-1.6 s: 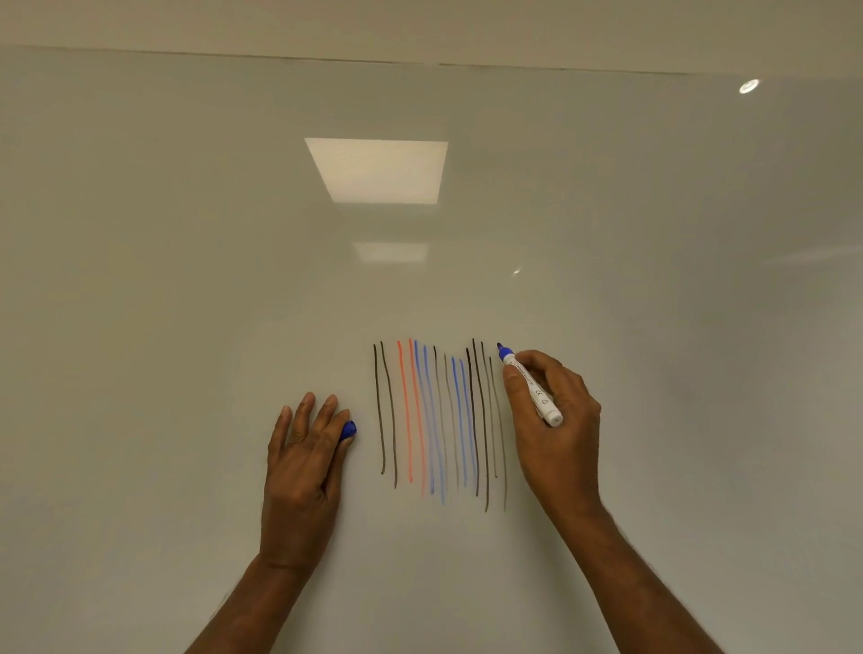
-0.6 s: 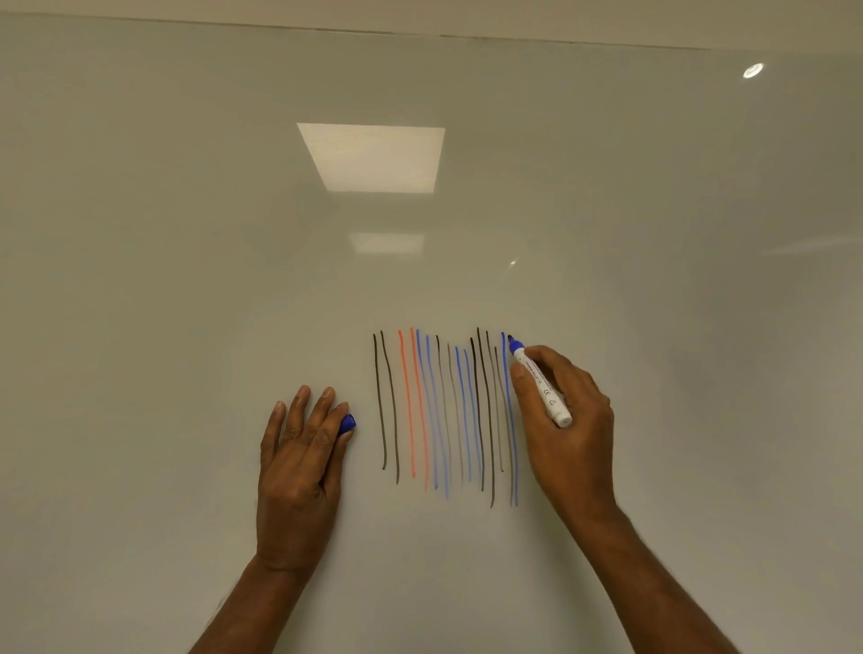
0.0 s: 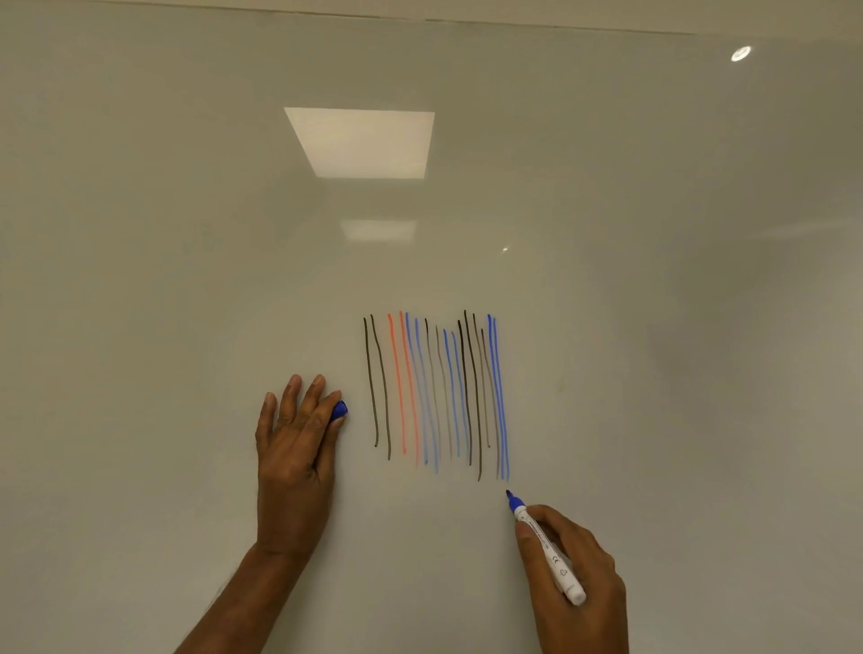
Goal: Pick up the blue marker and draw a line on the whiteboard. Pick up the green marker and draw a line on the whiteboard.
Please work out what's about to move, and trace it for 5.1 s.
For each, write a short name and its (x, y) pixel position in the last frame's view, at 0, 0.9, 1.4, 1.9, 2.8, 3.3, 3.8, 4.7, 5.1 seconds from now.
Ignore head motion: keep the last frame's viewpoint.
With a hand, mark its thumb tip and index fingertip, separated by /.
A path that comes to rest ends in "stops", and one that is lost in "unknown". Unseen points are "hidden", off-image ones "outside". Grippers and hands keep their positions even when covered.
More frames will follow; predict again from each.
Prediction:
blue marker with white barrel: (546, 549) (361, 640) outside outside outside outside outside outside outside
left hand: (338, 427)/(328, 391) (304, 578)/(329, 543) outside/(295, 620) outside outside outside outside outside outside
right hand: (522, 536)/(530, 502) outside/(334, 612) outside outside outside outside outside outside outside

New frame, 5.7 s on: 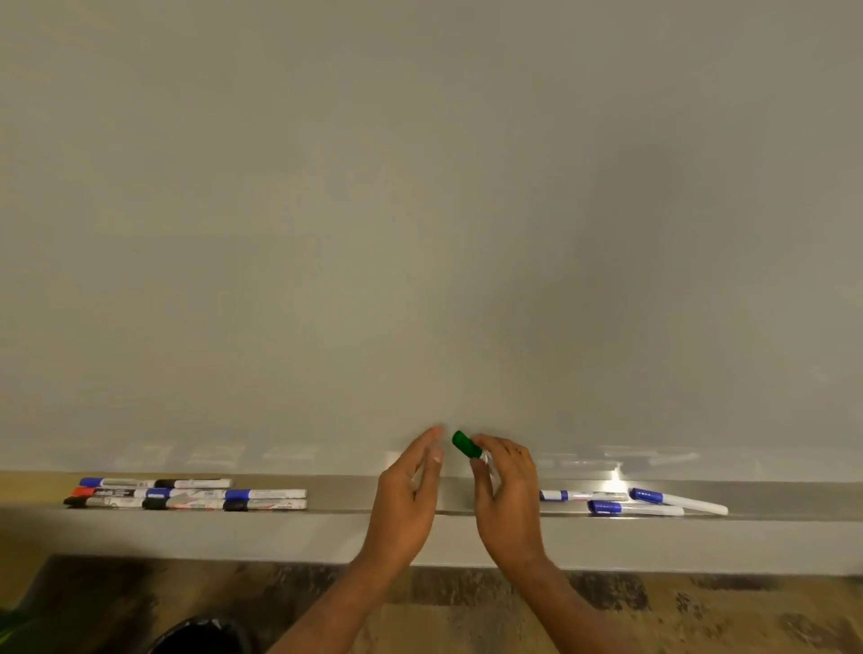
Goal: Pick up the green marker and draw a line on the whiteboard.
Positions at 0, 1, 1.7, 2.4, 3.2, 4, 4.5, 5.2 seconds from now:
green marker with white barrel: (484, 460) (402, 377) (471, 228) outside outside outside (583, 82) (155, 163)
left hand: (440, 453)/(444, 426) (352, 282)/(406, 291) outside outside outside outside outside outside
right hand: (474, 463)/(474, 439) (357, 299)/(331, 373) (441, 152)/(403, 93) unknown

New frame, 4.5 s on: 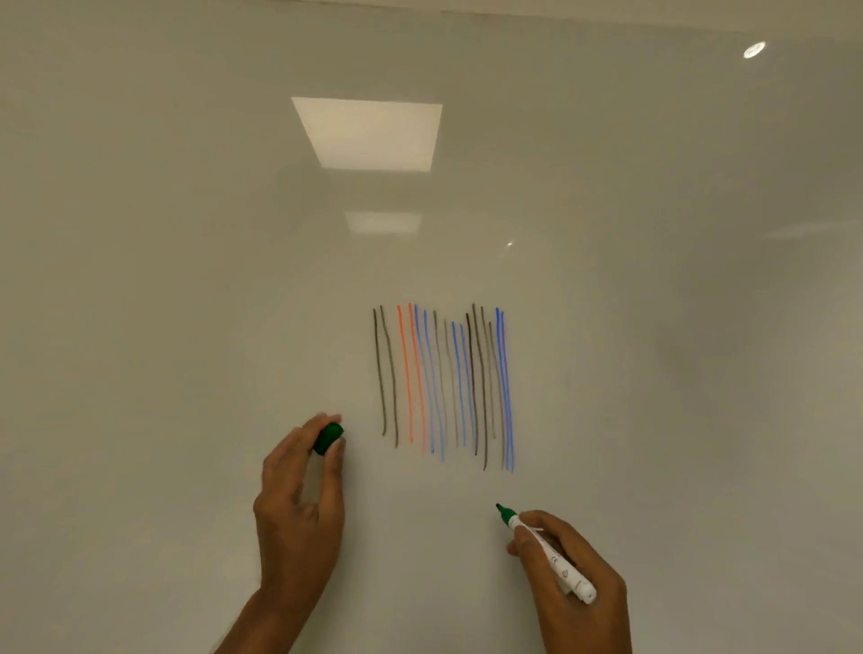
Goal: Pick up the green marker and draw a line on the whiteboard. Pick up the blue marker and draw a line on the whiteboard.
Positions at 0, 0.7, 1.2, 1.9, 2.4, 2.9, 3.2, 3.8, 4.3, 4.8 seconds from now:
green marker with white barrel: (547, 554) (366, 628) outside outside outside outside outside hidden hidden hidden
left hand: (337, 452)/(331, 419) (304, 572)/(328, 531) (273, 650)/(289, 605) outside outside unknown
right hand: (509, 541)/(520, 524) (355, 640)/(339, 595) outside outside outside outside outside outside outside outside

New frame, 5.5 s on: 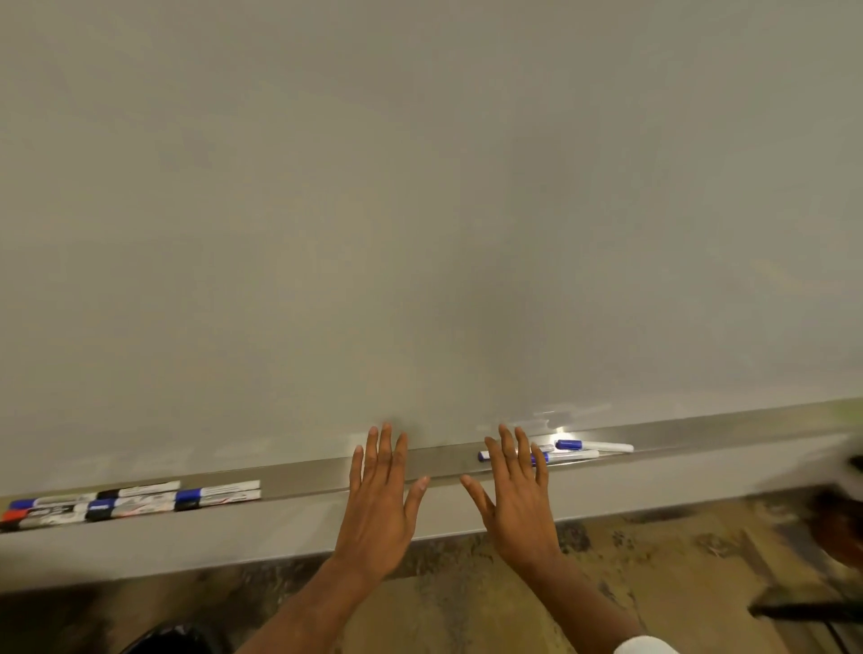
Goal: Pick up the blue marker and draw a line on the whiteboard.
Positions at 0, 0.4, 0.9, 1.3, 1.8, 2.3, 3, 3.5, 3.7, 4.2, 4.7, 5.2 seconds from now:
blue marker with red label: (516, 454) (516, 454) (511, 454) (467, 435) (419, 407) (362, 381) (353, 254) outside outside outside outside outside
left hand: (425, 477)/(403, 433) (450, 469)/(431, 428) (447, 462)/(433, 422) (425, 438)/(416, 398) (383, 366)/(401, 348) (303, 291)/(353, 299) (50, 62)/(122, 65) outside outside outside outside outside
right hand: (466, 479)/(489, 435) (508, 482)/(506, 452) (502, 473)/(493, 450) (464, 443)/(460, 421) (407, 385)/(401, 365) (329, 318)/(295, 375) (289, 179)/(255, 124) unknown

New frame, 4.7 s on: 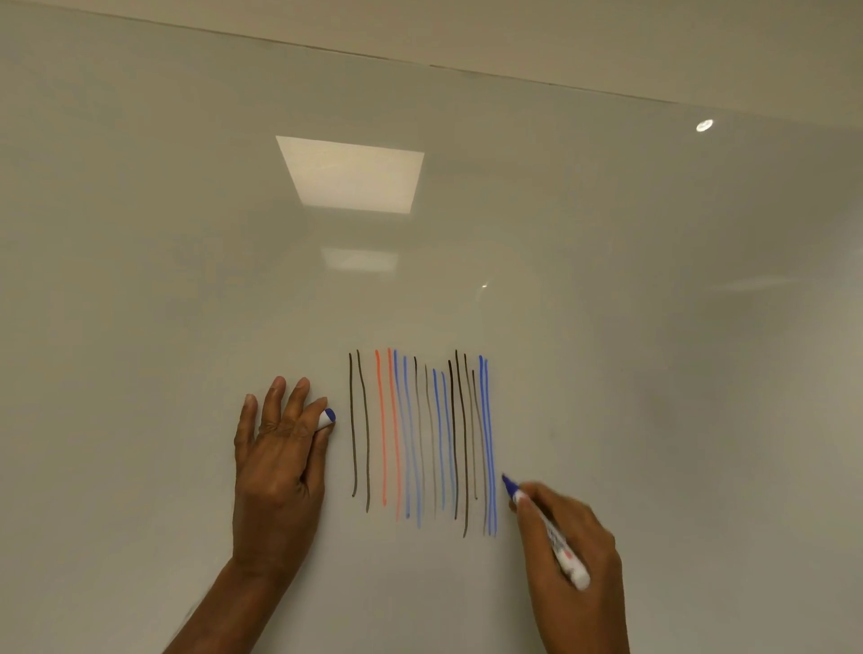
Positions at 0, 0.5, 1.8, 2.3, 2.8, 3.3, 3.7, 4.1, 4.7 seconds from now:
blue marker with red label: (546, 533) (524, 412) outside outside outside outside hidden hidden hidden
left hand: (326, 433)/(316, 401) (325, 438)/(314, 404) (260, 589)/(298, 550) outside/(294, 626) outside outside unknown
right hand: (522, 509)/(518, 495) (503, 395)/(507, 373) outside/(318, 635) outside outside outside unknown

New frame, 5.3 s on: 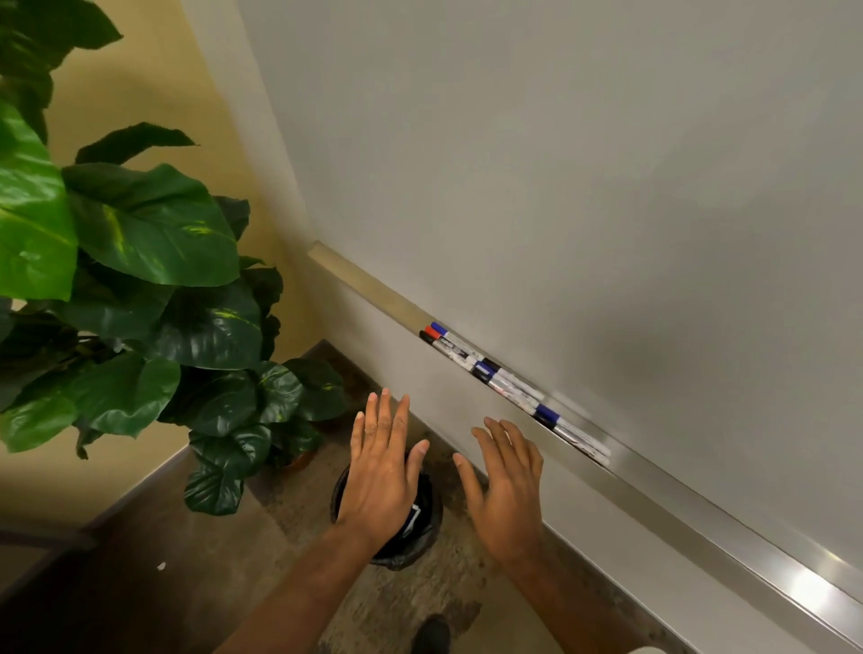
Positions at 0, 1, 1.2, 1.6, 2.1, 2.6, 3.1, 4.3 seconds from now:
left hand: (422, 441)/(401, 397) (803, 585)/(788, 506) outside outside outside outside outside outside
right hand: (460, 457)/(473, 433) (849, 630)/outside outside outside outside outside outside unknown

